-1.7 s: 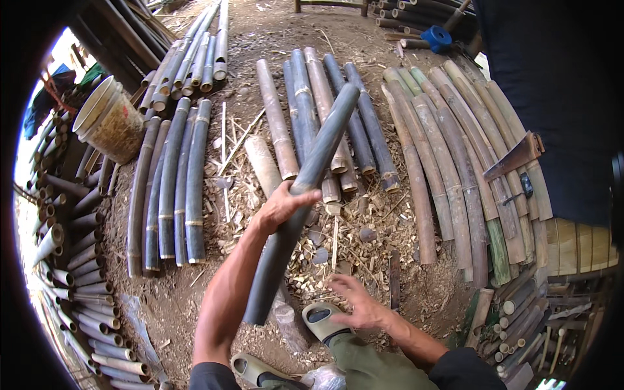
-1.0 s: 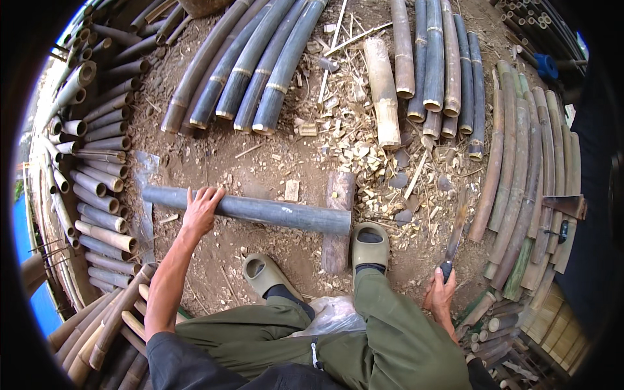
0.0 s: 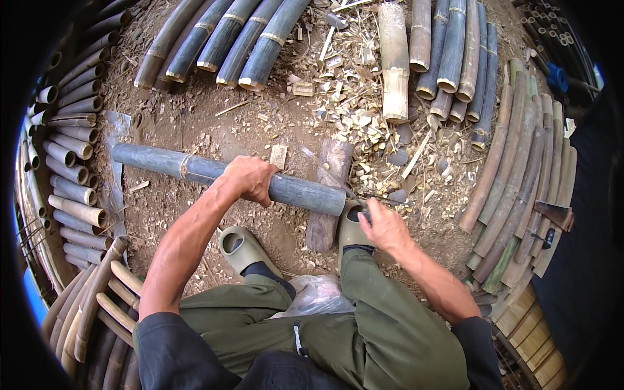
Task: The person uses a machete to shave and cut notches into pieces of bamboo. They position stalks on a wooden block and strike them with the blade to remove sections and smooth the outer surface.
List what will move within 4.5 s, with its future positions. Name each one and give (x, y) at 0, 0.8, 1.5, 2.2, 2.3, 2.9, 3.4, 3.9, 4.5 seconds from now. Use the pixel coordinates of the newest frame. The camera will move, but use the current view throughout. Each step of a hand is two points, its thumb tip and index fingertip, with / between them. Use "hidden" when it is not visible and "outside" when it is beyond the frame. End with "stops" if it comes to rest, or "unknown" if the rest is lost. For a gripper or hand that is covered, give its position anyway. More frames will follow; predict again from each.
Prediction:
machete: (341, 185) (338, 180) (334, 177) (338, 183) (334, 170) (338, 178) (331, 157) (352, 195) (336, 147)
left hand: (264, 202)/(266, 181) (261, 192)/(268, 177) (264, 185)/(268, 170) (242, 190)/(258, 163) (241, 187)/(256, 161) (248, 178)/(257, 159) (248, 171)/(254, 160) (250, 189)/(257, 166) (254, 180)/(260, 163)

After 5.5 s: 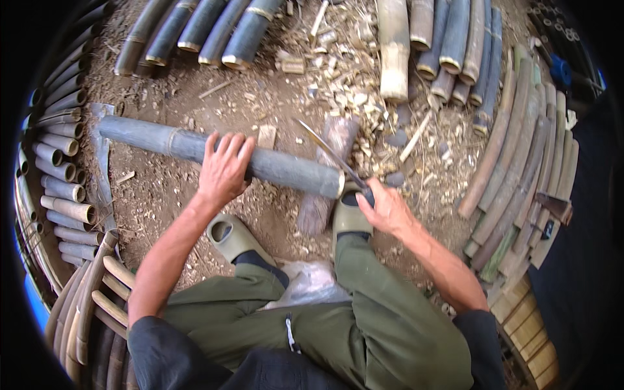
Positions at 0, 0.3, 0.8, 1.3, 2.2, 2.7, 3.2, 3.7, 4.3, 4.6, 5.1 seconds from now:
dark blue-gray bamboo piece: (216, 153) (220, 154) (218, 156) (220, 160) (220, 161) (219, 157) (150, 142) (209, 177) stops
machete: (335, 159) (341, 172) (337, 156) (333, 125) (350, 177) (363, 158) (364, 141) (346, 167) (316, 159) (320, 164) (305, 142)
left hand: (243, 168)/(251, 142) (242, 171)/(246, 150) (242, 163)/(249, 144) (245, 160)/(250, 145) (245, 168)/(252, 149) (224, 164)/(228, 142) (84, 73)/(106, 71) (170, 156)/(146, 167) (252, 197)/(253, 170) stops
right hand: (359, 197)/(368, 189) (357, 201)/(367, 188) (357, 199)/(366, 188) (356, 198)/(366, 185) (361, 198)/(371, 188) (377, 198)/(382, 189) (392, 177)/(401, 170) (370, 213)/(376, 196) (347, 206)/(357, 195) (349, 202)/(360, 190) (345, 210)/(354, 192)

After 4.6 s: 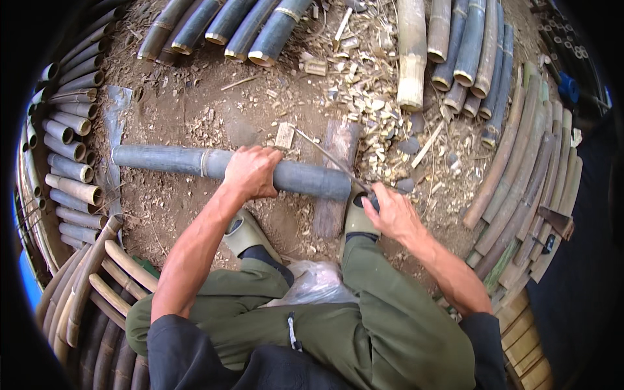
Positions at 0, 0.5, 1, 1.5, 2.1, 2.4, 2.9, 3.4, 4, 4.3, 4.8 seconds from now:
dark blue-gray bamboo piece: (230, 166) (229, 169) (233, 169) (231, 172) (232, 151) (229, 154) (234, 153) (233, 155) (231, 157) (235, 158) (231, 162)
machete: (336, 163) (326, 139) (360, 181) (345, 166) (342, 167) (341, 142) (350, 163) (346, 162) (344, 157) (344, 161) (332, 140)
left hand: (268, 186)/(273, 158) (267, 189)/(273, 162) (269, 174)/(277, 156) (261, 187)/(269, 155) (243, 169)/(257, 139) (244, 161)/(254, 142) (249, 156)/(255, 142) (247, 173)/(261, 140) (244, 177)/(261, 152) (247, 168)/(264, 145) (250, 166)/(261, 150)

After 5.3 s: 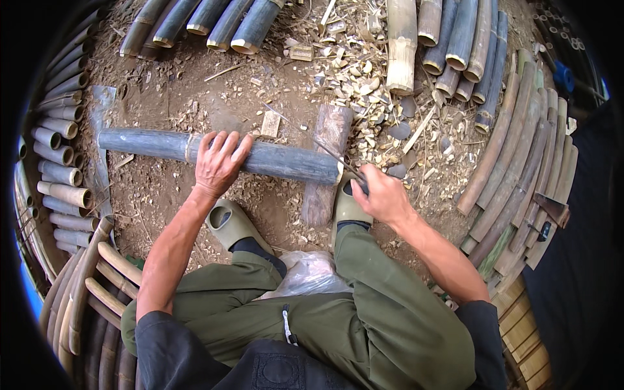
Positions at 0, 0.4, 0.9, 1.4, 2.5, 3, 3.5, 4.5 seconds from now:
dark blue-gray bamboo piece: (219, 152) (216, 155) (219, 154) (222, 154) (219, 158) (224, 156) (219, 156) (386, 215)
machete: (339, 160) (322, 133) (350, 168) (340, 145) (323, 121) (339, 152) (349, 153) (352, 238)
left hand: (238, 151)/(248, 135) (238, 171)/(245, 138) (241, 170)/(250, 141) (244, 154)/(250, 134) (244, 173)/(251, 142) (242, 162)/(253, 141) (221, 164)/(235, 126) (355, 270)/(346, 244)
right hand: (355, 183)/(367, 175) (352, 185)/(363, 171) (353, 182)/(365, 170) (363, 174)/(372, 166) (364, 194)/(373, 176) (365, 187)/(376, 178) (377, 188)/(385, 181) (395, 247)/(399, 233)

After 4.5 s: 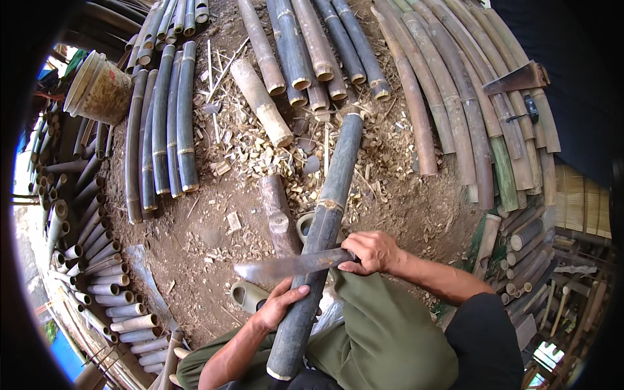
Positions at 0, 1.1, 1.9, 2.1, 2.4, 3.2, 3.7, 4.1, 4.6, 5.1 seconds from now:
machete: (304, 264) (324, 215) (331, 182) (304, 221) (334, 188) (323, 185) (316, 198) (310, 204) (323, 183) (303, 191)
left hand: (307, 286)/(311, 271) (296, 277)/(319, 288) (292, 274)/(318, 286) (291, 270)/(320, 282) (291, 275)/(315, 285) (282, 268)/(313, 280) (285, 266)/(318, 277) (288, 272)/(316, 284) (282, 271)/(316, 283) (282, 265)/(317, 277)
right hand: (342, 253)/(355, 239) (346, 222)/(357, 221) (348, 207)/(358, 213) (341, 218)/(354, 217) (346, 204)/(354, 211) (339, 206)/(351, 209) (339, 208)/(350, 209) (337, 225)/(346, 221) (336, 213)/(348, 215) (332, 223)/(345, 220)

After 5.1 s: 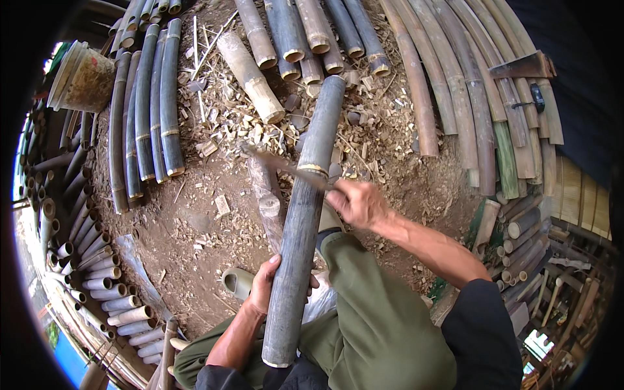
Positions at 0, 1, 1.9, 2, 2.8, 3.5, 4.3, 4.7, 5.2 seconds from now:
dark blue-gray bamboo piece: (305, 210) (309, 210) (311, 208) (309, 209) (308, 209) (323, 93) (336, 11) stops
machete: (295, 172) (309, 163) (331, 133) (308, 175) (346, 157) (384, 149) stops
purplish-brown bamboo piece: (476, 94) (476, 94) (476, 94) (476, 94) (476, 94) (476, 94) (478, 98) (433, 94) (205, 81)
left hand: (274, 254)/(312, 265) (275, 255)/(312, 263) (284, 257)/(316, 270) (278, 257)/(313, 269) (271, 251)/(316, 262) (324, 211)/(295, 161) (273, 223)/(270, 211) (290, 177)/(285, 162) (200, 179)/(193, 147)
right hand: (328, 208)/(341, 203) (338, 191)/(347, 189) (334, 200)/(351, 193) (331, 213)/(347, 203) (349, 171)/(352, 176) (321, 257)/(299, 218) (472, 116)/(494, 118) (427, 127)/(436, 114) (387, 173)/(403, 150)

